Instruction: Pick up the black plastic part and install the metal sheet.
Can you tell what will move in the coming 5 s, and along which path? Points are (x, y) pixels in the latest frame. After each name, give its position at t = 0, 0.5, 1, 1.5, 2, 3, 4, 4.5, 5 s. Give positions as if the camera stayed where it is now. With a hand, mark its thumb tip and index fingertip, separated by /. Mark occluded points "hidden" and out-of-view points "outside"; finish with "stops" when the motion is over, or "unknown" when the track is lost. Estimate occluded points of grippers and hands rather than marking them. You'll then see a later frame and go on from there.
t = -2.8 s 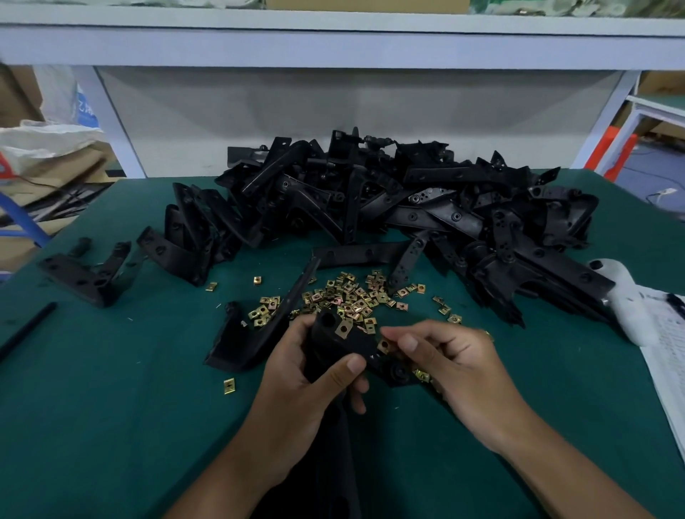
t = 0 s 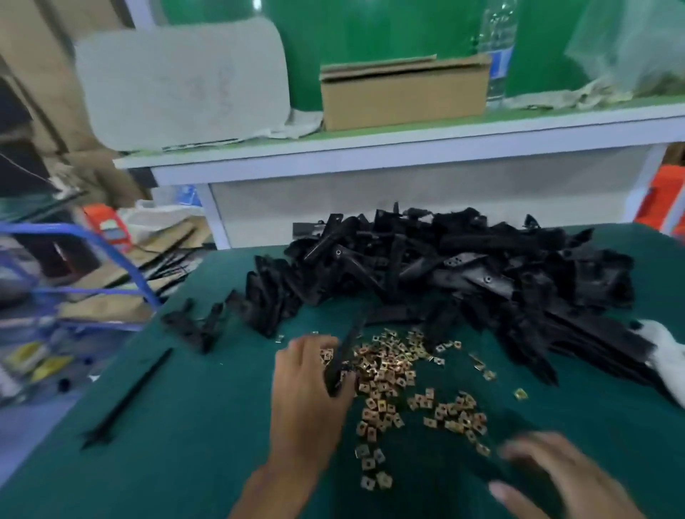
black plastic bracket: (341, 358) (298, 320) (351, 353) (369, 431) (367, 443) (364, 460) (382, 469) (381, 473) (377, 474)
small brass metal clip: hidden hidden (456, 361) (449, 367) (433, 388) (409, 399) (415, 400) (415, 404) (416, 410)
small brass metal clip: hidden hidden (469, 388) (465, 393) (454, 414) hidden hidden hidden hidden
left hand: (359, 374)/(342, 345) (281, 341)/(288, 348) (359, 409)/(352, 341) (386, 425)/(379, 366) (384, 410)/(376, 386) (388, 400)/(392, 411) (404, 416)/(411, 410) (402, 431)/(403, 412) (402, 430)/(404, 413)
right hand: (489, 447)/(487, 414) (428, 395)/(417, 387) (463, 366)/(443, 353) (451, 370)/(433, 357) (436, 389)/(421, 385) (411, 402)/(402, 386) (419, 398)/(417, 412) (418, 402)/(422, 418) (418, 404)/(428, 422)

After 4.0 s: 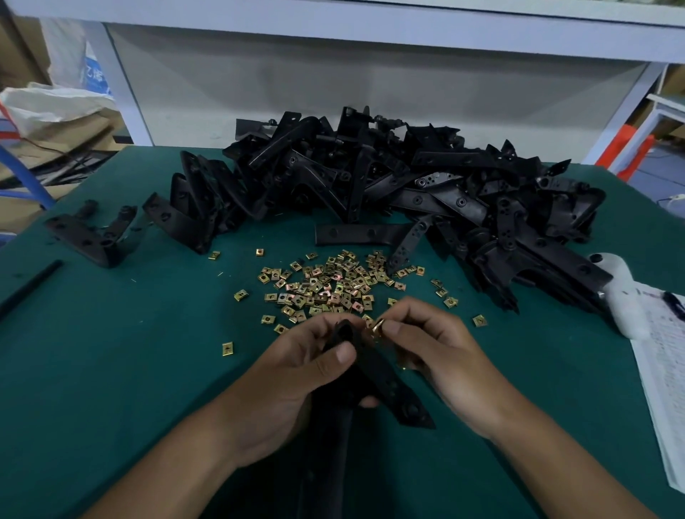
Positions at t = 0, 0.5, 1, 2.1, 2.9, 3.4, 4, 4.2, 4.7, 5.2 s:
black plastic bracket: (334, 405) (331, 408) (327, 408) (325, 391) (312, 389) (310, 385) (310, 387) (312, 380) (325, 383) (359, 373)
small brass metal clip: (378, 326) (378, 330) (378, 337) (351, 320) (345, 322) (338, 314) (338, 315) (331, 306) (331, 309) (342, 309)
small brass metal clip: hidden hidden hidden (400, 329) (393, 318) (382, 329) (375, 339) (368, 325) (368, 321) (386, 316)
left hand: (366, 345)/(370, 337) (360, 360)/(361, 340) (360, 359)/(363, 340) (344, 337)/(346, 316) (361, 362)/(349, 312) (348, 346)/(346, 319) (354, 342)/(344, 317) (350, 329)/(335, 310) (348, 328)/(334, 311) (350, 329)/(340, 299)
right hand: (383, 324)/(378, 339) (382, 328)/(385, 346) (381, 331)/(391, 351) (395, 344)/(370, 313) (394, 327)/(385, 315) (383, 336)/(381, 319) (381, 342)/(375, 332) (383, 334)/(362, 314) (363, 348)/(367, 311) (383, 334)/(385, 305)

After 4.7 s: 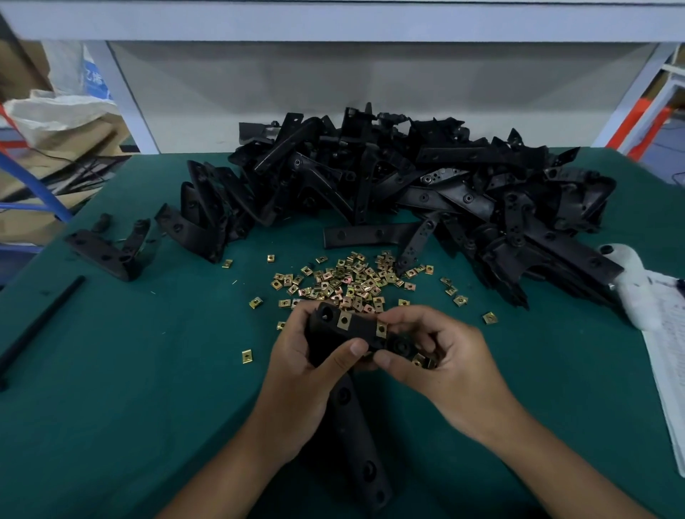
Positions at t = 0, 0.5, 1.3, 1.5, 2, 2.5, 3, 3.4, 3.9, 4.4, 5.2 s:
black plastic bracket: (342, 391) (375, 381) outside outside hidden hidden hidden hidden hidden hidden hidden
black plastic bracket: (382, 234) (382, 234) (382, 234) (382, 234) (382, 234) (382, 234) (372, 232) (313, 235) (316, 323) (369, 355) (371, 419)
small brass metal clip: (345, 319) (355, 320) (632, 423) outside hidden hidden hidden hidden hidden hidden hidden
small brass metal clip: (381, 330) (398, 325) outside outside hidden hidden hidden hidden hidden hidden hidden
small brass metal clip: hidden hidden hidden hidden hidden hidden hidden hidden (431, 295) (436, 294) (419, 316)
left hand: (362, 338)/(348, 321) (364, 340)/(353, 310) (644, 458)/(630, 409) outside outside (357, 285)/(358, 272) (351, 242)/(342, 222) (334, 281)/(322, 259) (363, 341)/(298, 257) (369, 337)/(354, 300) (384, 366)/(378, 355)
right hand: (377, 355)/(379, 317) (396, 342)/(397, 314) outside outside unknown

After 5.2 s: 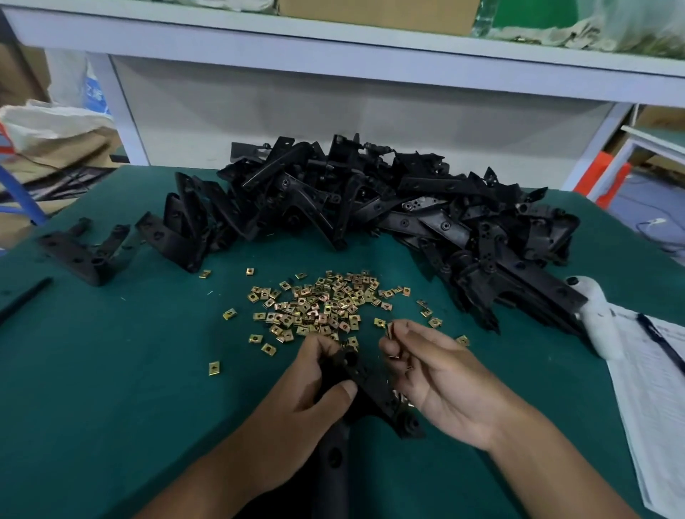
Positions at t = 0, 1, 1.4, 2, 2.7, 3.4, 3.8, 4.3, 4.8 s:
black plastic bracket: (336, 433) (332, 434) (331, 436) (338, 431) (328, 401) (339, 413) (327, 400) (326, 420) (327, 419)
small brass metal clip: (391, 331) (368, 354) (368, 358) (363, 363) (351, 338) (351, 350) (337, 336) stops
small brass metal clip: hidden hidden hidden hidden (396, 326) (403, 328) (398, 331) (374, 350) (375, 355)
left hand: (352, 379)/(348, 368) (352, 379)/(344, 370) (353, 377)/(342, 372) (356, 373)/(350, 359) (340, 352)/(352, 329) (351, 375)/(349, 329) (342, 351)/(341, 323) (360, 380)/(341, 332) (357, 377)/(335, 333)
right hand: (390, 330)/(388, 333) (369, 352)/(357, 352) (372, 358)/(374, 352) (371, 344)/(369, 359) (397, 332)/(387, 313) (402, 320)/(404, 327) (398, 328)/(391, 326) (378, 357)/(374, 344) (382, 353)/(371, 348)

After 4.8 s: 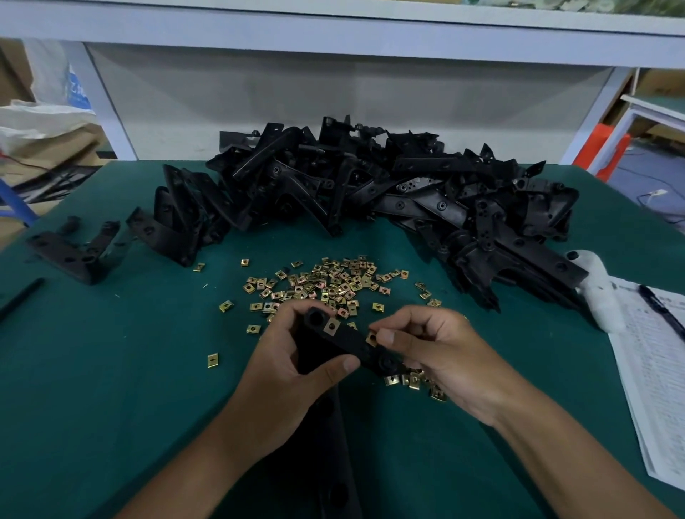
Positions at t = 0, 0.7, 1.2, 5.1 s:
black plastic bracket: (326, 405) (349, 372) (508, 429) hidden
small brass metal clip: (332, 326) (334, 314) (467, 343) hidden
small brass metal clip: (372, 339) (372, 315) (541, 355) hidden
left hand: (355, 362)/(331, 320) (338, 334)/(331, 310) (464, 363)/(462, 328) (333, 336)/(343, 316)
right hand: (379, 336)/(368, 333) (378, 332)/(380, 304) (545, 371)/(545, 337) (398, 293)/(387, 302)

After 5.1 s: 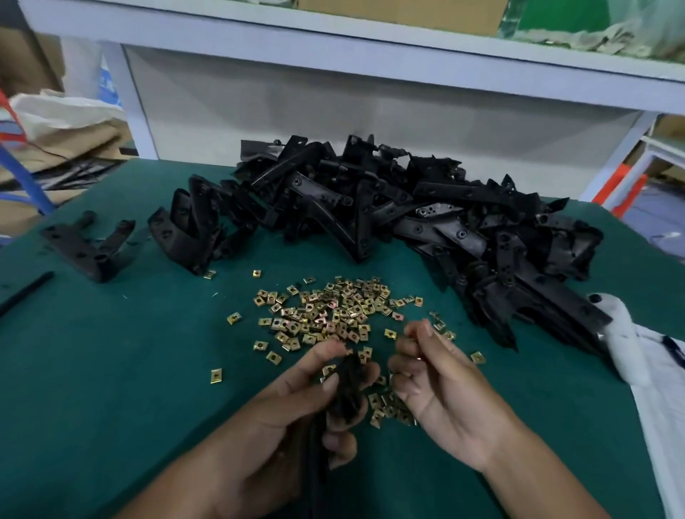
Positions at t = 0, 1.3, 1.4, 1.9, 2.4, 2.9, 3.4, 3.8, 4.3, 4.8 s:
black plastic bracket: (326, 417) (343, 462) (337, 464) (330, 466) (328, 468) (322, 473) (325, 460) (321, 454) (320, 454) (325, 458)
small brass metal clip: hidden (396, 366) (379, 362) (373, 385) stops
small brass metal clip: hidden hidden hidden hidden hidden hidden hidden (395, 360) (412, 348) (404, 336)
left hand: (347, 367)/(359, 348) (377, 420)/(394, 403) (377, 421)/(390, 400) (366, 411)/(380, 376) (365, 410)/(374, 384) (363, 405)/(374, 391) (360, 401)/(371, 375) (364, 407)/(373, 377) (364, 406)/(370, 385) (368, 411)/(379, 382)
right hand: (421, 330)/(405, 336) (401, 353)/(398, 354) (386, 360)/(380, 355) (372, 372)/(369, 363) (366, 370)/(367, 368) (367, 368)/(369, 376) (394, 354)/(366, 371) (394, 356)/(381, 317) (411, 334)/(381, 323) (411, 326)/(397, 320)

